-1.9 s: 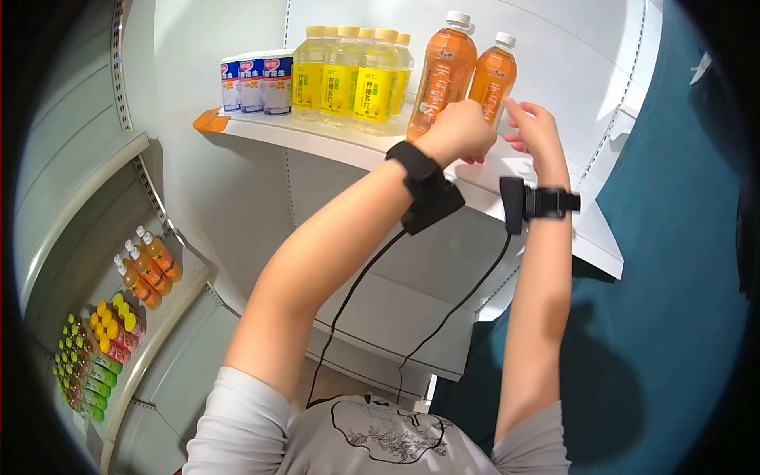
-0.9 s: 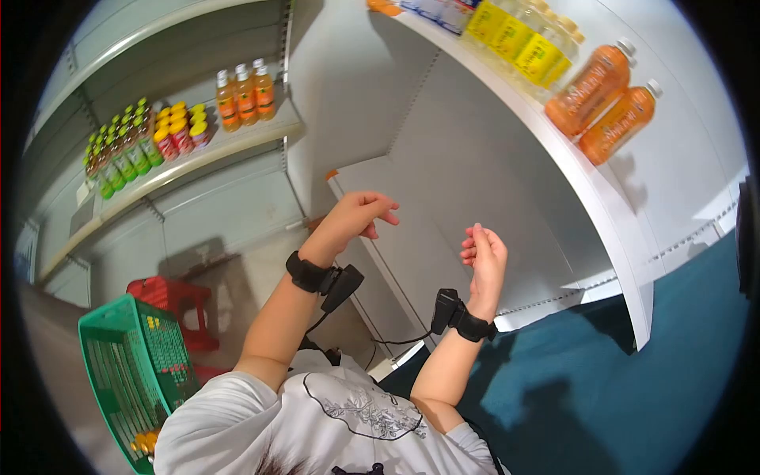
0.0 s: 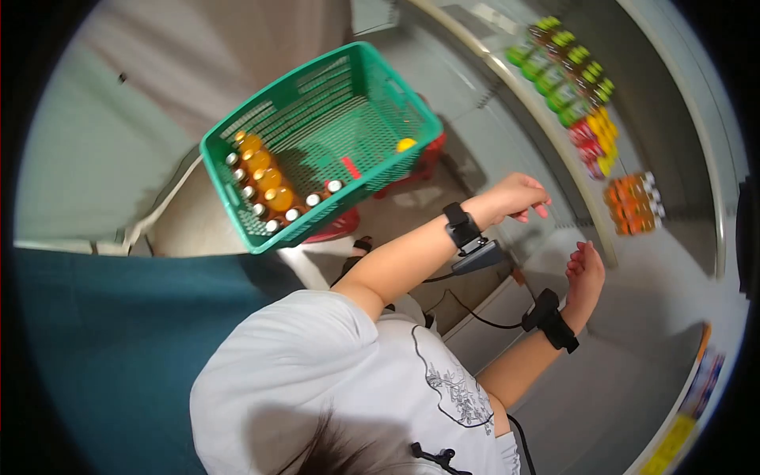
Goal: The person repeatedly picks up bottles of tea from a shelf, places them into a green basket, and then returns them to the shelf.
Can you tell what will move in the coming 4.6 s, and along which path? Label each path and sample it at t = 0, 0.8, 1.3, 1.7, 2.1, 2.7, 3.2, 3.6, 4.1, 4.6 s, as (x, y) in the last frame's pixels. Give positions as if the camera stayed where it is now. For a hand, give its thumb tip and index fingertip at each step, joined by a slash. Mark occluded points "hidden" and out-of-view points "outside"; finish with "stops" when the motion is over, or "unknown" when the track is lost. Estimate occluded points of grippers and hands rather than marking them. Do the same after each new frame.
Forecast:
orange tea bottle with white cap: (332, 189) (332, 189) (332, 189) (332, 189) (333, 180) (313, 102) (373, 69) (606, 248) (632, 473) hidden
left hand: (546, 197)/(548, 203) (334, 83)/(341, 88) (312, 176)/(312, 182) (330, 193)/(330, 192) (326, 182)/(328, 181) (304, 98)/(309, 95) (377, 32)/(390, 39) (636, 228)/(627, 225) unknown
right hand: (591, 242)/(579, 246) (389, 85)/(386, 93) (347, 149)/(349, 154) (335, 171)/(341, 178) (330, 168)/(333, 173) (316, 84)/(323, 92) (399, 27)/(399, 43) (638, 222)/(627, 224) unknown

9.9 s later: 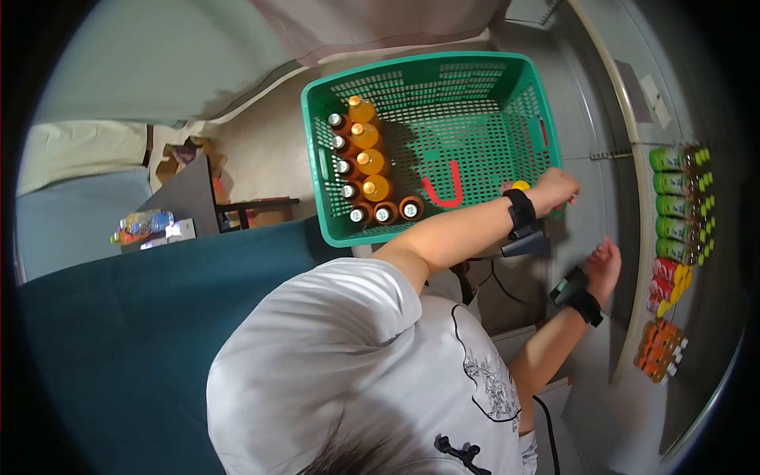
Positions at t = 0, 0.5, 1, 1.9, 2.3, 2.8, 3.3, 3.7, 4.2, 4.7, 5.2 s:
orange tea bottle with white cap: (411, 208) (411, 208) (411, 208) (414, 201) (454, 149) (598, 223) (605, 425) outside outside outside outside
left hand: (576, 188)/(574, 194) (397, 188)/(394, 190) (402, 210)/(403, 212) (414, 192)/(415, 198) (453, 132)/(451, 134) (587, 234)/(605, 193) (602, 435)/(627, 415) outside unknown
right hand: (611, 243)/(605, 237) (495, 169)/(492, 174) (437, 193)/(441, 196) (424, 192)/(421, 194) (469, 136)/(464, 139) (632, 223)/(605, 218) (623, 446)/(605, 433) outside unknown

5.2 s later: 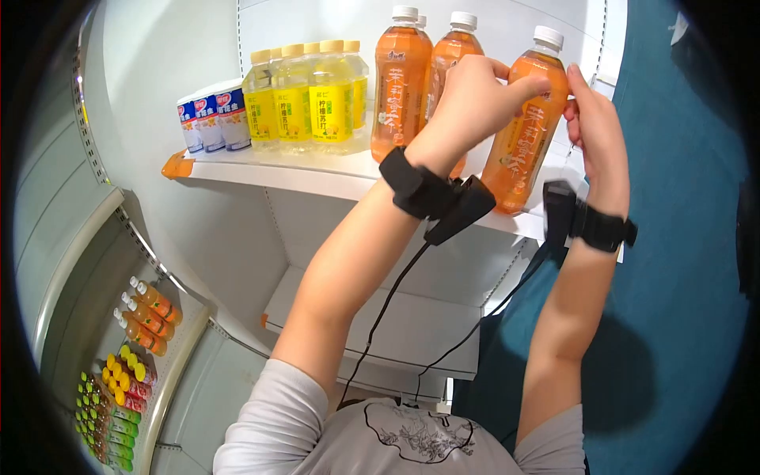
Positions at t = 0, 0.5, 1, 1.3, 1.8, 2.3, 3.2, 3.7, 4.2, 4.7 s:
orange tea bottle with white cap: (525, 125) (520, 123) (506, 100) (499, 91) (500, 90) (490, 112) stops
left hand: (546, 88)/(516, 93) (519, 127)/(493, 104) (504, 107)/(495, 101) (503, 120)/(496, 113) (513, 121)/(496, 118) (470, 223)/(456, 211) (243, 383)/(251, 374) (180, 473)/(182, 465) outside unknown
right hand: (567, 67)/(561, 104) (523, 104)/(542, 90) (502, 91)/(516, 81) (496, 88)/(507, 78) (497, 93)/(511, 79) (514, 220)/(509, 210) (289, 347)/(286, 348) (188, 436)/(189, 434) outside outside

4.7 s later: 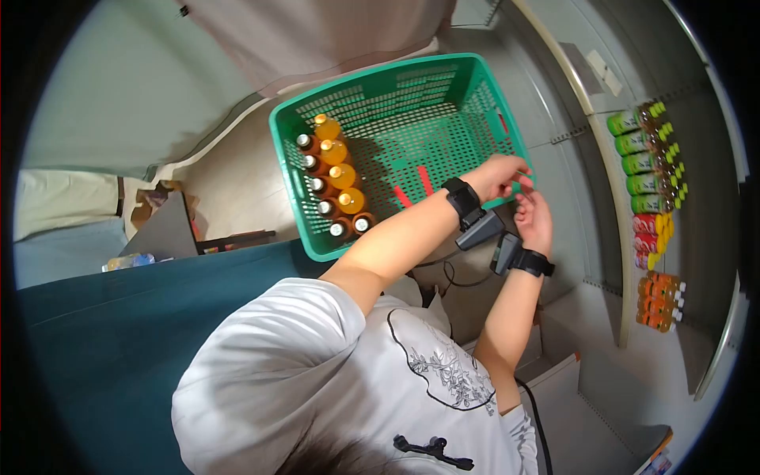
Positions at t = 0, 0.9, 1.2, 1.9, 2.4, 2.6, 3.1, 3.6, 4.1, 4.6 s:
orange tea bottle with white cap: (363, 223) (363, 223) (363, 223) (365, 225) (389, 190) (405, 155) (523, 173) (588, 322) (580, 461) outside
left hand: (524, 168)/(527, 174) (347, 225)/(346, 226) (351, 228)/(352, 227) (358, 235)/(355, 227) (385, 204)/(378, 192) (402, 161)/(394, 147) (532, 157)/(514, 138) (611, 318)/(596, 297) (582, 467)/(596, 452) outside
right hand: (532, 191)/(525, 187) (383, 209)/(391, 209) (373, 216)/(381, 219) (359, 213)/(358, 220) (385, 176)/(383, 189) (415, 130)/(411, 152) (554, 171)/(537, 155) (609, 332)/(600, 311) outside/(588, 459) outside

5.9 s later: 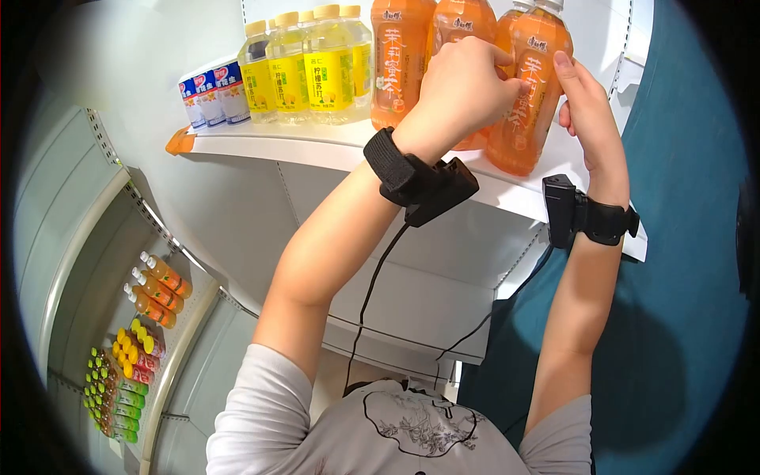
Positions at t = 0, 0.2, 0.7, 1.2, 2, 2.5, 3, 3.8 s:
orange tea bottle with white cap: (530, 89) (529, 86) (525, 80) (518, 77) (510, 91) (510, 91) hidden hidden
left hand: (523, 89)/(501, 64) (521, 89)/(504, 63) (518, 89)/(506, 64) (507, 86)/(496, 61) (304, 277)/(311, 273) (235, 395)/(242, 387) outside unknown
right hand: (560, 52)/(546, 66) (558, 61)/(550, 76) (556, 67)/(544, 76) (549, 65)/(539, 75) (560, 236)/(538, 222) (345, 310)/(338, 307) (188, 459)/(192, 454) outside

